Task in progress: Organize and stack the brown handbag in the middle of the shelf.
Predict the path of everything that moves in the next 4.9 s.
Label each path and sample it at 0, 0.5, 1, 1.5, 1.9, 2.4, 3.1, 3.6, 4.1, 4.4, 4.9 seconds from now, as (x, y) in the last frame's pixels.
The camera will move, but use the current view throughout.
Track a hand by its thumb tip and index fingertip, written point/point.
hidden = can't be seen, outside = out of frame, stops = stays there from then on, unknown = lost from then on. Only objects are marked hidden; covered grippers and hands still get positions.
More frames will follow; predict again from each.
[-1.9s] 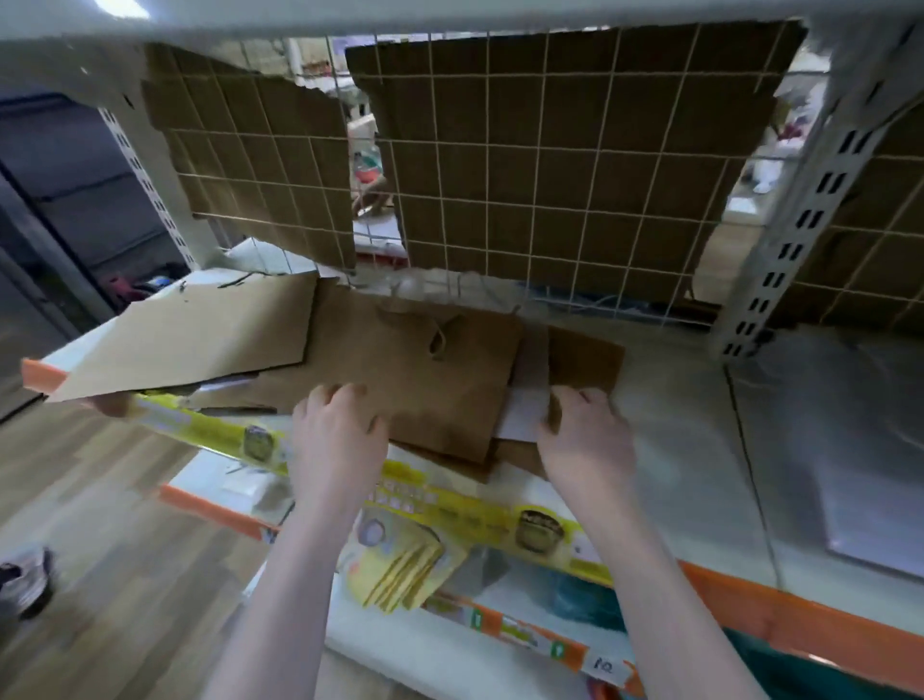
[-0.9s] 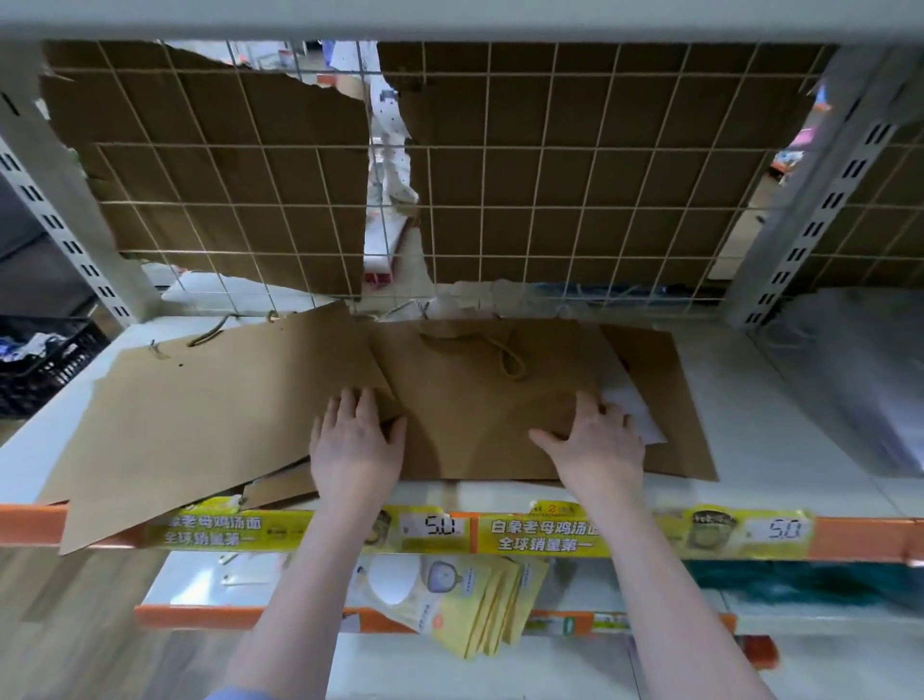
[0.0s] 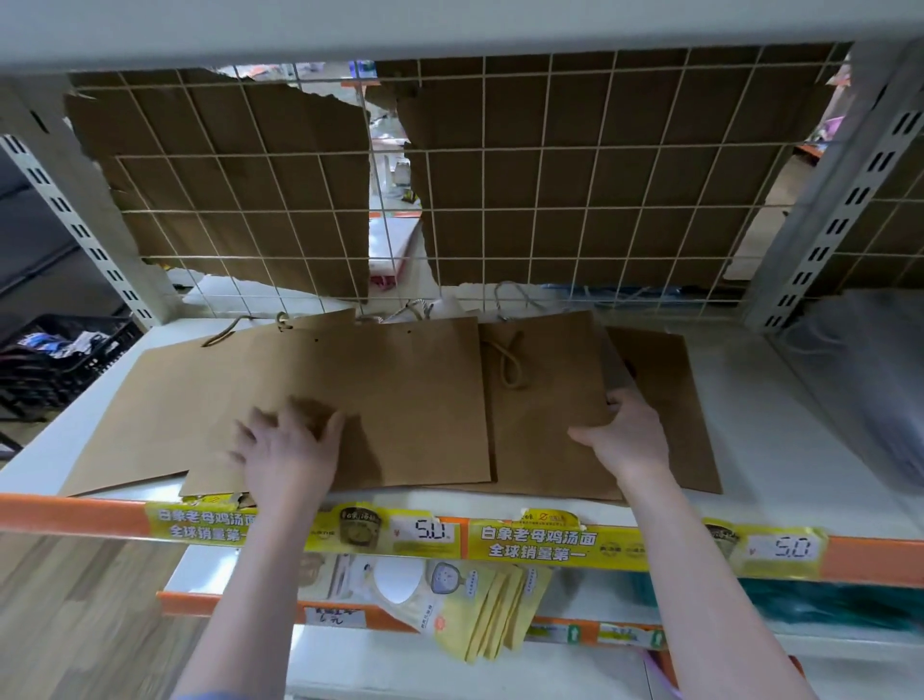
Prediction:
brown paper bag with rope handle: (541, 404) (549, 397) (587, 399) (652, 391) (726, 396) (864, 519) outside outside outside outside outside
brown paper bag with two holes: (354, 404) (362, 405) (411, 404) (456, 406) (498, 411) (557, 495) (867, 566) outside outside outside outside
left hand: (336, 415)/(290, 415) (331, 409)/(252, 433) (313, 405)/(268, 411) (330, 397)/(325, 435) (385, 413)/(380, 445) (430, 517)/(416, 531) (848, 645)/(786, 636) outside outside outside outside
right hand: (561, 428)/(599, 397) (579, 416)/(605, 376) (606, 404)/(624, 385) (670, 374)/(681, 366) (773, 376)/(782, 365) outside outside outside outside outside outside

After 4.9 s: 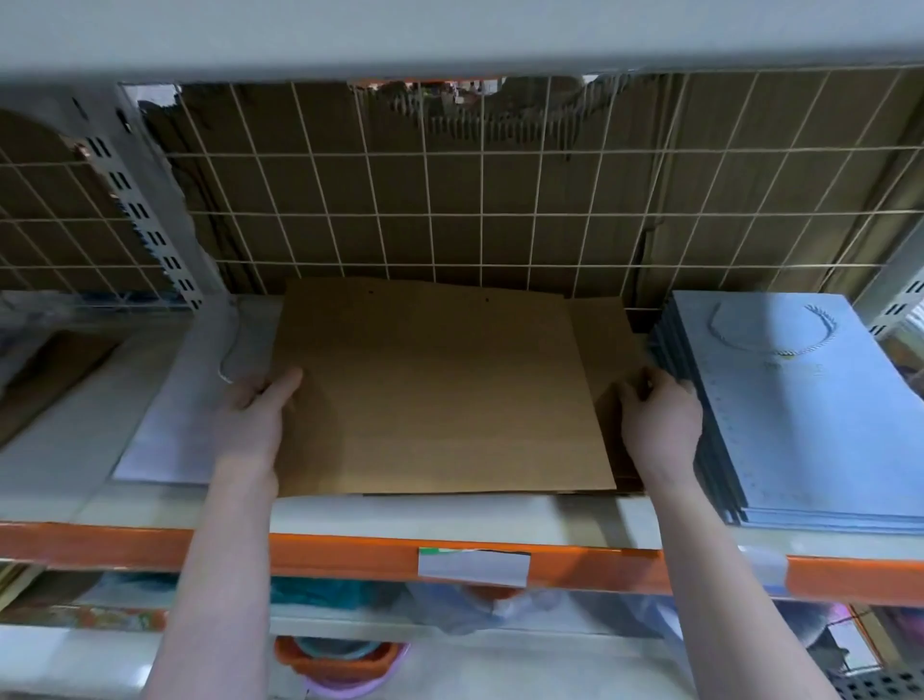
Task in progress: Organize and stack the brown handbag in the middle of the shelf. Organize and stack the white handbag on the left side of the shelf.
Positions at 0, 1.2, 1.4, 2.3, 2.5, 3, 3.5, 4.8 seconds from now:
brown paper bag with rope handle: (614, 382) (523, 481) (518, 483) (513, 475) (514, 476) (514, 476) hidden hidden
brown paper bag with two holes: (437, 390) (515, 381) (515, 387) (510, 384) (509, 383) (512, 374) stops
translucent white gift bag: outside outside outside outside outside outside outside (16, 386)
left hand: (294, 365)/(275, 369) (402, 366)/(388, 354) (409, 383)/(391, 358) (422, 371)/(391, 339) (421, 374)/(392, 347) (341, 406)/(329, 380) outside outside
right hand: (633, 379)/(648, 373) (640, 382)/(666, 357) (637, 386)/(657, 365) (642, 402)/(632, 396) (633, 396)/(638, 385) (540, 387)/(544, 387) (182, 450)/(212, 418) outside/(10, 364)

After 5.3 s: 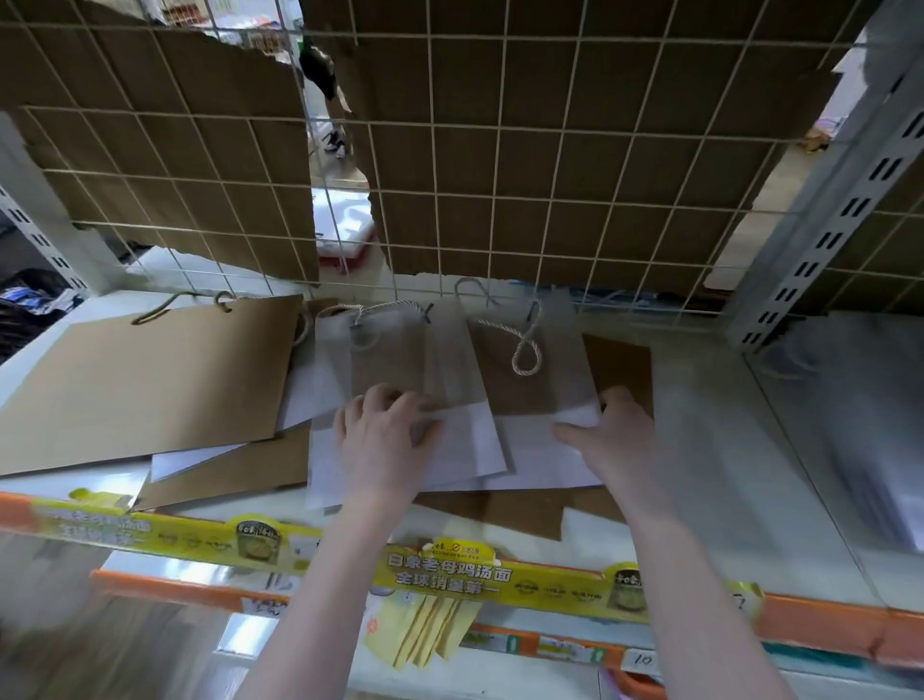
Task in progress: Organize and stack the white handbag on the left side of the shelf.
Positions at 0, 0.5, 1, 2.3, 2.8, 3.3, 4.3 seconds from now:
translucent white gift bag: (404, 397) (409, 405) (453, 406) (610, 430) (897, 432) (897, 401) outside
translucent white gift bag: (534, 393) (551, 391) (595, 389) (830, 458) outside outside outside
left hand: (433, 415)/(431, 402) (426, 428)/(323, 386) (403, 411)/(373, 407) (526, 411)/(478, 388) (758, 420)/(775, 420) (784, 388)/(777, 371) (877, 400)/(855, 394)
right hand: (552, 425)/(589, 410) (594, 408)/(617, 383) (626, 410)/(649, 385) (883, 476)/(884, 445) outside outside outside

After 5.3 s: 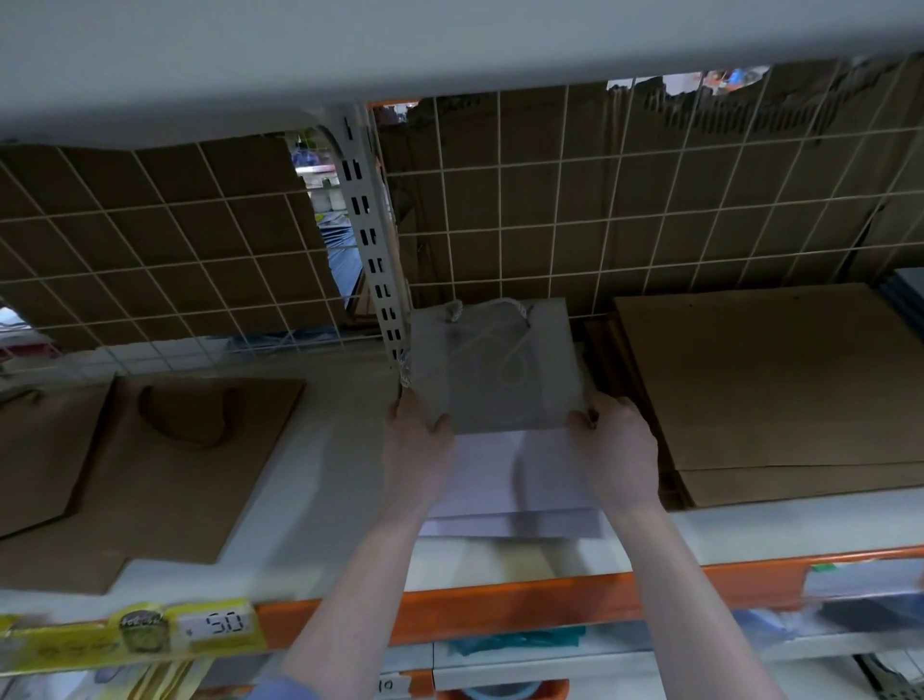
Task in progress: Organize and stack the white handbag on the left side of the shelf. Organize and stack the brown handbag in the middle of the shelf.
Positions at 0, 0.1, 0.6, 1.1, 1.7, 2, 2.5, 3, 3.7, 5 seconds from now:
brown paper bag with cord handle: outside outside outside outside outside outside outside outside (47, 470) (84, 446)
translucent white gift bag: outside outside outside outside outside outside outside outside (29, 499) (17, 462)
left hand: (443, 415)/(430, 384) (439, 409)/(422, 380) (343, 438)/(328, 409) (42, 552)/(18, 540) outside outside outside outside outside outside
right hand: (586, 407)/(580, 401) (585, 407)/(587, 396) (509, 423)/(516, 394) (229, 481)/(250, 451) outside outside outside (20, 470)/outside (4, 473)/(60, 461) (44, 505)/(81, 466)

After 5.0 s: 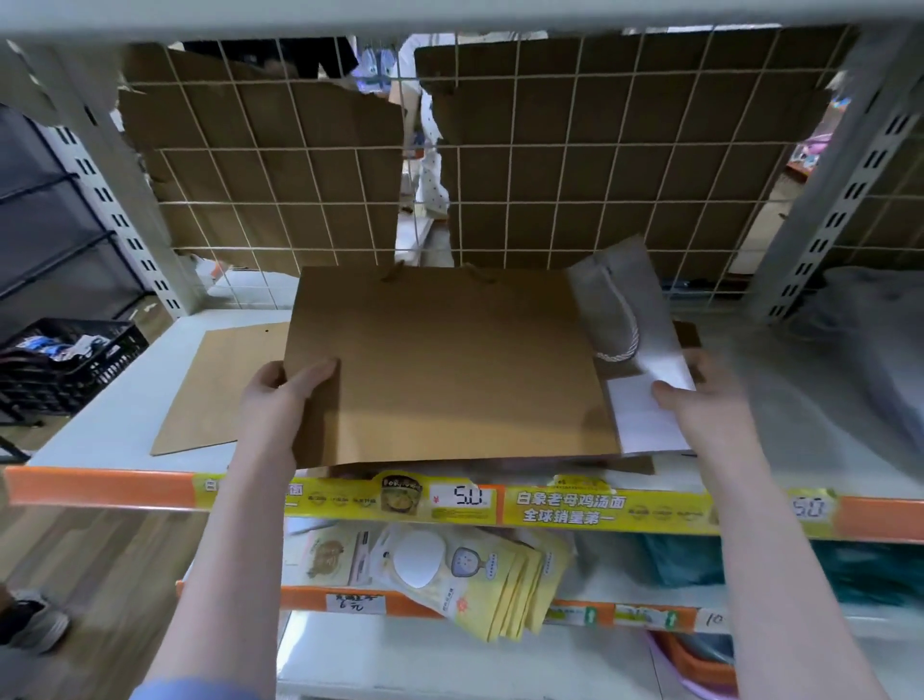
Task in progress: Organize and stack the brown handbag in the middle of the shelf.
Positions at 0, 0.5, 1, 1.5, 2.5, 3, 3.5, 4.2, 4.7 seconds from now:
brown paper bag with cord handle: (445, 365) (631, 389) (744, 405) (758, 380) (824, 390) outside outside outside outside
translucent white gift bag: (628, 346) (885, 366) outside outside outside outside outside stops
left hand: (334, 358)/(319, 362) (563, 397)/(553, 405) (719, 409)/(670, 402) (767, 374)/(678, 372) (889, 387)/(785, 385) outside/(877, 352) outside outside outside
right hand: (647, 385)/(654, 360) outside outside outside outside outside outside outside outside

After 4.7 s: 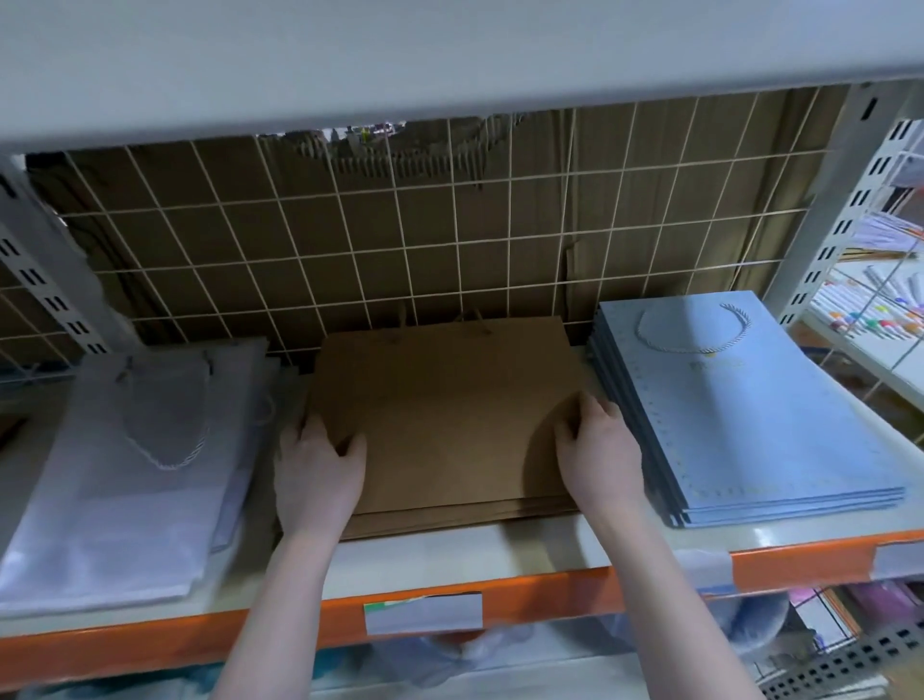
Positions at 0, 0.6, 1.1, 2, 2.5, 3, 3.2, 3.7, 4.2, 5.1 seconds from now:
left hand: (359, 431)/(321, 409) (306, 469)/(280, 437) outside outside outside outside outside outside outside outside
right hand: (568, 416)/(578, 399) (453, 436)/(469, 424) (6, 581)/(54, 532) outside outside outside outside outside outside outside

